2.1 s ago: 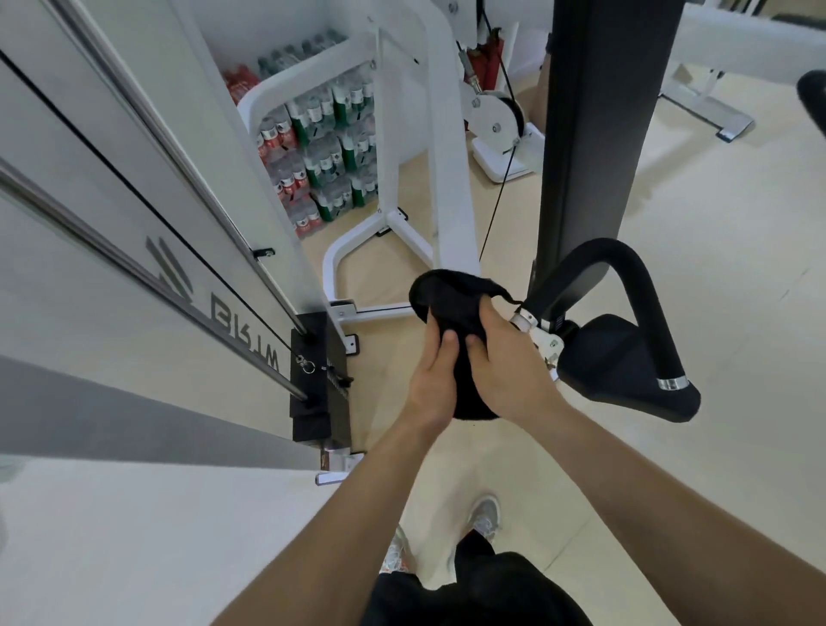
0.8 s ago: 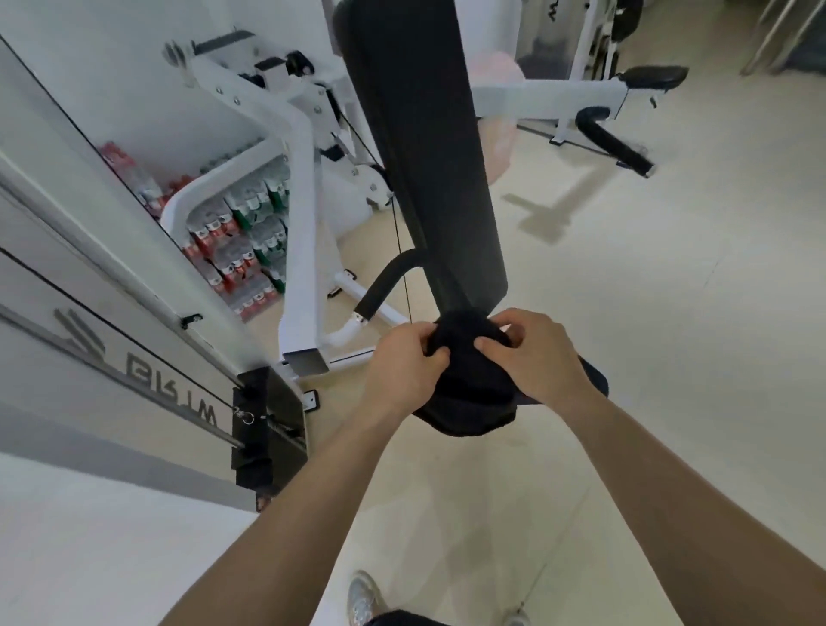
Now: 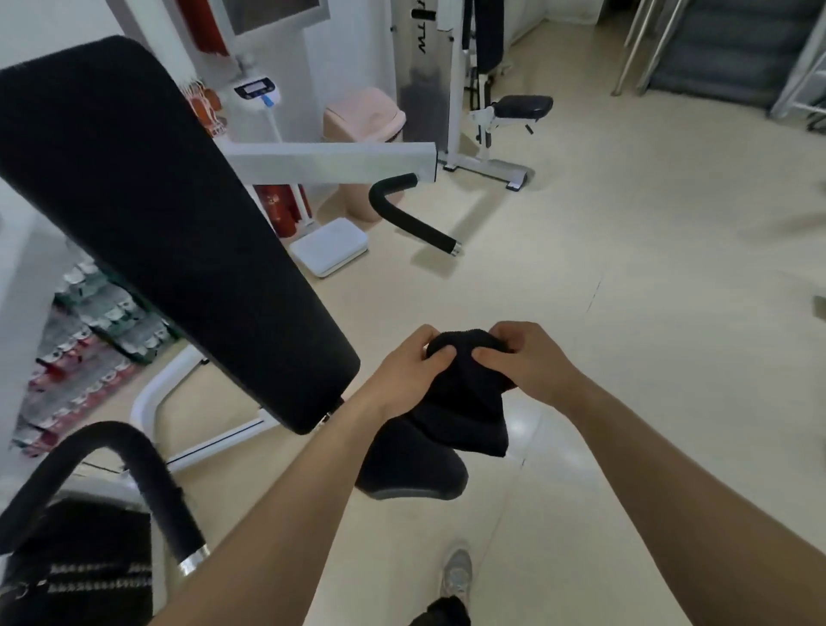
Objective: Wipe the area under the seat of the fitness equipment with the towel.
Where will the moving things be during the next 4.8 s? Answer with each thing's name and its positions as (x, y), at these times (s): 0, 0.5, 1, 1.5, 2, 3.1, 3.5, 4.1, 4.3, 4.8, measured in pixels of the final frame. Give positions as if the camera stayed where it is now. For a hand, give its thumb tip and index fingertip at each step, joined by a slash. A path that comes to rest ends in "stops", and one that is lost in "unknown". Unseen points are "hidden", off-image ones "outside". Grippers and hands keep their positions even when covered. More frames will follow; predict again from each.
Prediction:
black towel: (463, 391) (542, 238) (541, 168) (455, 125) (421, 141) (402, 157) (386, 160) (305, 166) (324, 165) (340, 163)
left hand: (454, 343)/(449, 354) (516, 205)/(520, 220) (522, 148)/(518, 136) (429, 116)/(430, 111) (392, 130)/(373, 133) (384, 145)/(371, 151) (363, 148)/(351, 155) (277, 145)/(259, 158) (300, 142)/(282, 158) (313, 149)/(298, 155)
right hand: (474, 351)/(484, 361) (553, 192)/(559, 210) (535, 142)/(526, 139) (433, 98)/(429, 101) (384, 124)/(370, 126) (392, 149)/(374, 152) (369, 149)/(351, 155) (285, 147)/(268, 155) (302, 146)/(285, 152) (318, 146)/(299, 151)

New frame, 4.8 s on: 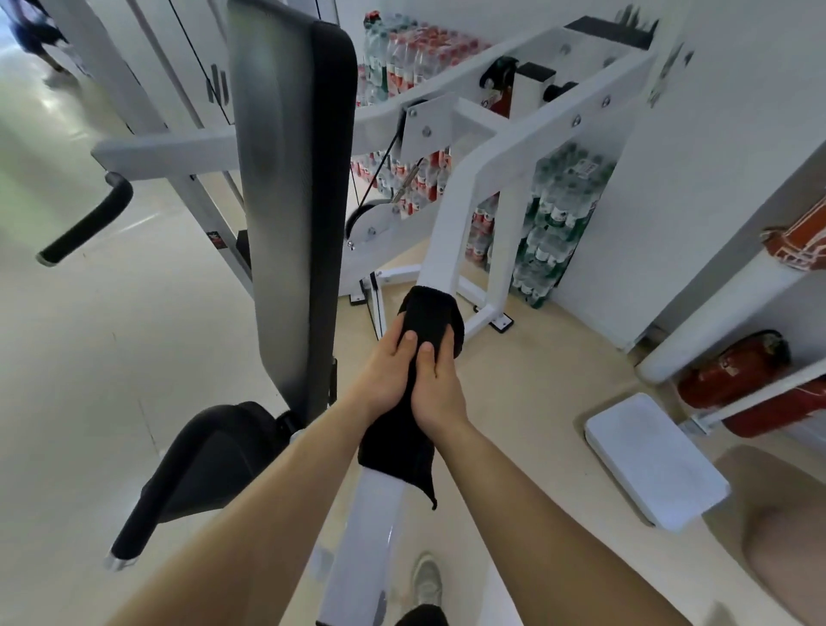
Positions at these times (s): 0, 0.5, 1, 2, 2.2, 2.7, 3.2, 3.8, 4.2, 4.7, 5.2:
black towel: (413, 385) (440, 275) (440, 277) (457, 220) (465, 205) (499, 145) (500, 129) (505, 126) (502, 133) (505, 132) (492, 126)
left hand: (413, 332)/(420, 311) (445, 222)/(439, 215) (438, 236)/(437, 219) (452, 189)/(447, 169) (456, 173)/(447, 168) (499, 141)/(479, 130) (505, 128)/(484, 115) (513, 132)/(489, 117) (497, 119)/(472, 107) (493, 106)/(474, 101) (474, 108)/(468, 107)
right hand: (427, 342)/(446, 317) (455, 232)/(468, 223) (453, 242)/(464, 230) (465, 189)/(453, 174) (476, 176)/(467, 161) (513, 142)/(502, 130) (504, 116)/(479, 106) (515, 114)/(488, 96) (490, 113)/(469, 91) (505, 101)/(489, 90) (478, 114)/(461, 96)

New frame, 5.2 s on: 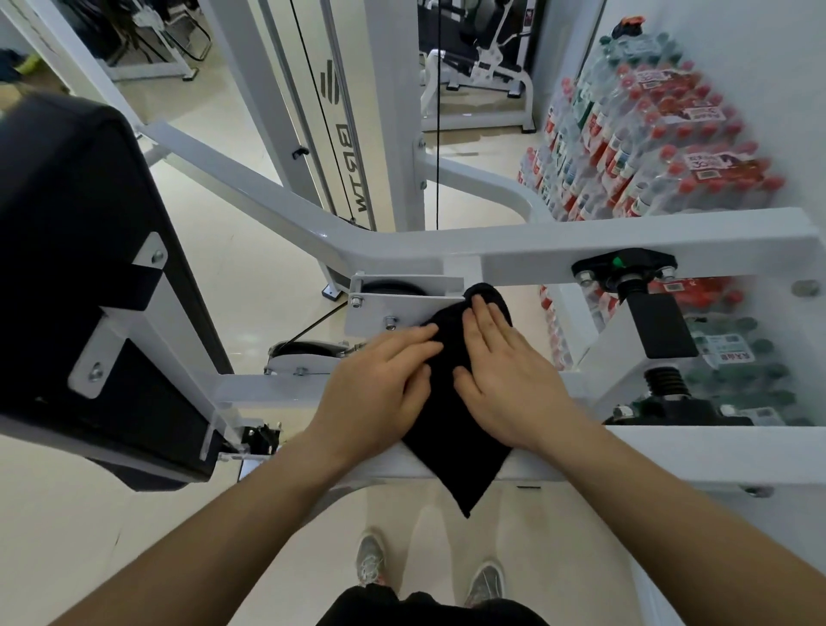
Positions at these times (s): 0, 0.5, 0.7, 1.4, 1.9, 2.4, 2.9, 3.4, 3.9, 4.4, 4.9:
black towel: (454, 400) (456, 379) (463, 343) (461, 349) (458, 366) (451, 339) (423, 319) (459, 321) (395, 301) (434, 304) (418, 297)
left hand: (425, 366)/(438, 346) (423, 294)/(411, 272) (422, 290)/(414, 272) (417, 287)/(418, 263) (445, 339)/(440, 309) (425, 293)/(437, 278) (403, 300)/(405, 289) (443, 302)/(445, 297) (383, 262)/(393, 263) (435, 267)/(439, 269) (406, 264)/(415, 276)
right hand: (455, 361)/(469, 304) (464, 344)/(474, 280) (471, 312)/(468, 255) (471, 331)/(468, 274) (470, 366)/(461, 342) (461, 302)/(443, 283) (440, 297)/(431, 296) (474, 305)/(467, 299) (413, 272)/(396, 268) (450, 265)/(436, 274) (424, 268)/(413, 269)

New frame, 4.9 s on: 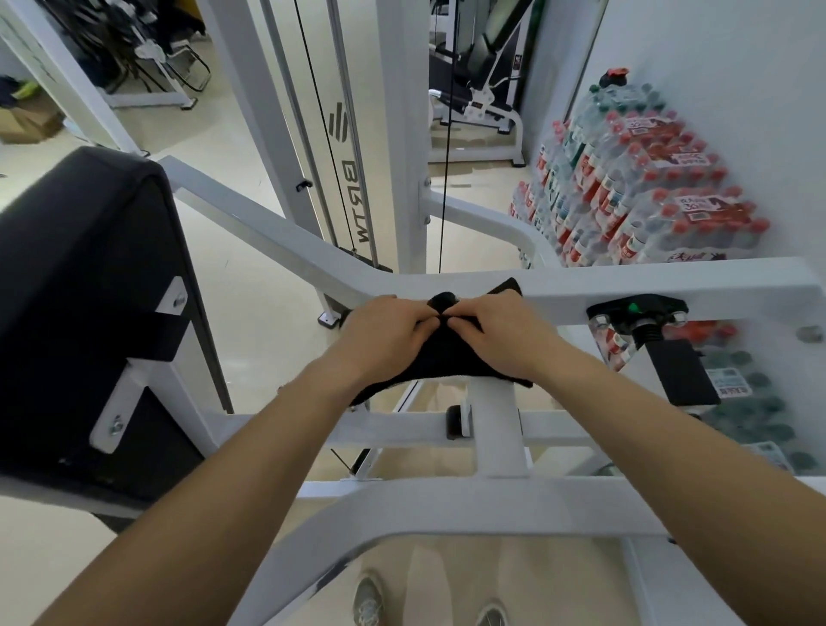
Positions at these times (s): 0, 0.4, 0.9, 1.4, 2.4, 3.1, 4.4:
black towel: (444, 342) (429, 349) (447, 356) (420, 347) (618, 480) outside outside
left hand: (434, 311)/(440, 321) (418, 347)/(415, 314) (442, 346)/(445, 316) (397, 320)/(405, 311) (669, 575)/(651, 471) outside outside
right hand: (451, 315)/(438, 314) (427, 344)/(421, 321) (454, 349)/(437, 317) (430, 331)/(417, 315) (660, 572)/(654, 496) outside outside

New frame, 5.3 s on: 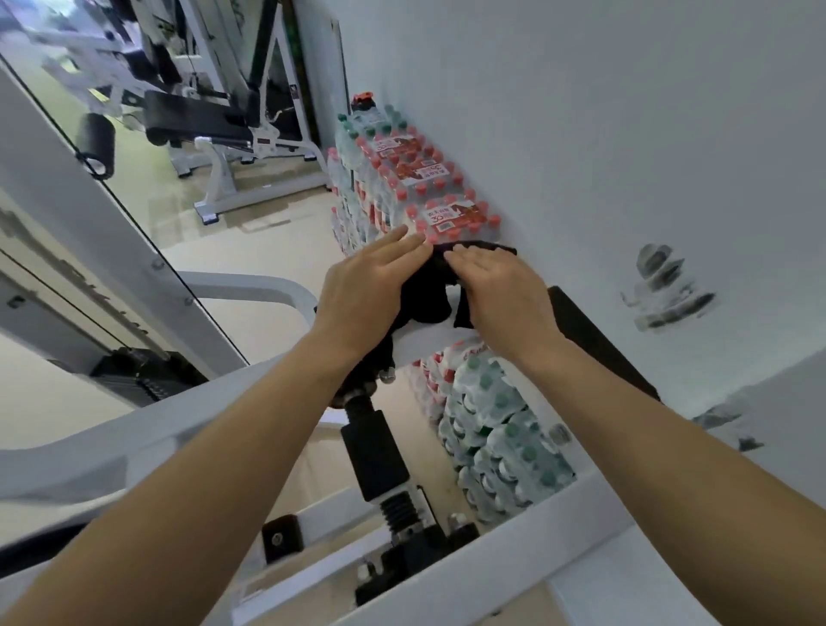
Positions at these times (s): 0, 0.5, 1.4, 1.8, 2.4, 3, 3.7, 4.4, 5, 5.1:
black towel: (426, 294) (316, 340) (195, 384) (127, 415) (437, 302) (372, 336) (518, 355) (531, 346) (527, 339) (532, 352)
left hand: (403, 273)/(421, 249) (297, 376)/(306, 334) (185, 415)/(200, 382) (129, 429)/(155, 407) (424, 299)/(418, 302) (350, 351)/(355, 330) (506, 347)/(509, 337) (542, 327)/(520, 318) (531, 336)/(508, 310) (542, 356)/(518, 325)
right hand: (465, 286)/(451, 253) (323, 378)/(310, 332) (182, 455)/(196, 379) (133, 483)/(138, 409) (440, 328)/(433, 293) (381, 365)/(366, 322) (538, 340)/(515, 323) (580, 335)/(566, 331) (578, 328)/(563, 329) (582, 318)/(567, 319)

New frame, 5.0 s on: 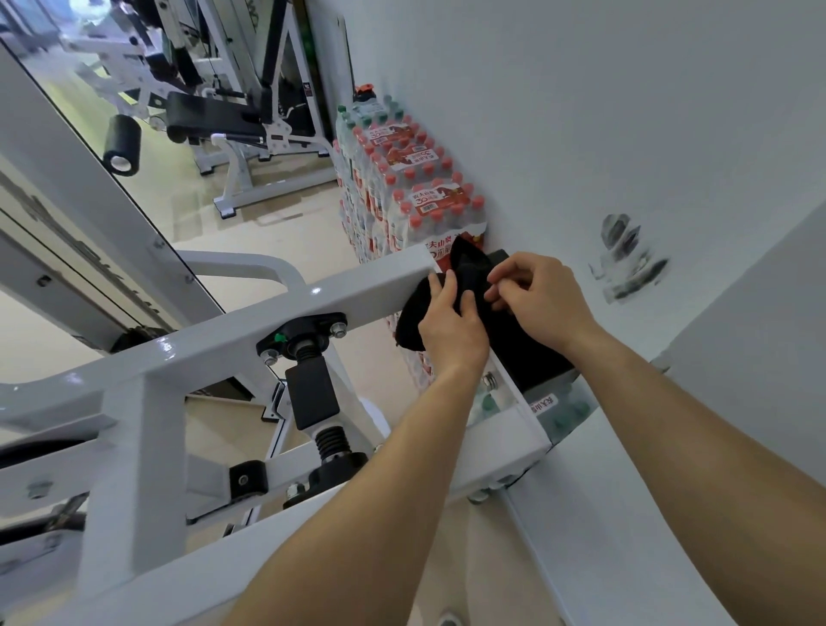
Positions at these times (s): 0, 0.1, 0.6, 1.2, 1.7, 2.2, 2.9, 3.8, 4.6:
black towel: (462, 294) (466, 305) (480, 338) (463, 345) (407, 338) (391, 332) (460, 333) (471, 347) (442, 297)
left hand: (467, 292)/(450, 270) (474, 309)/(457, 283) (474, 330)/(483, 333) (448, 316)/(465, 306) (394, 296)/(397, 298) (378, 285)/(399, 296) (456, 286)/(441, 303) (452, 322)/(467, 337) (417, 287)/(430, 296)
right hand: (506, 281)/(491, 282) (510, 272)/(495, 272) (497, 272)/(483, 273) (471, 329)/(461, 306) (404, 321)/(406, 301) (391, 324)/(388, 312) (495, 309)/(481, 310) (498, 303)/(483, 305) (486, 321)/(476, 322)

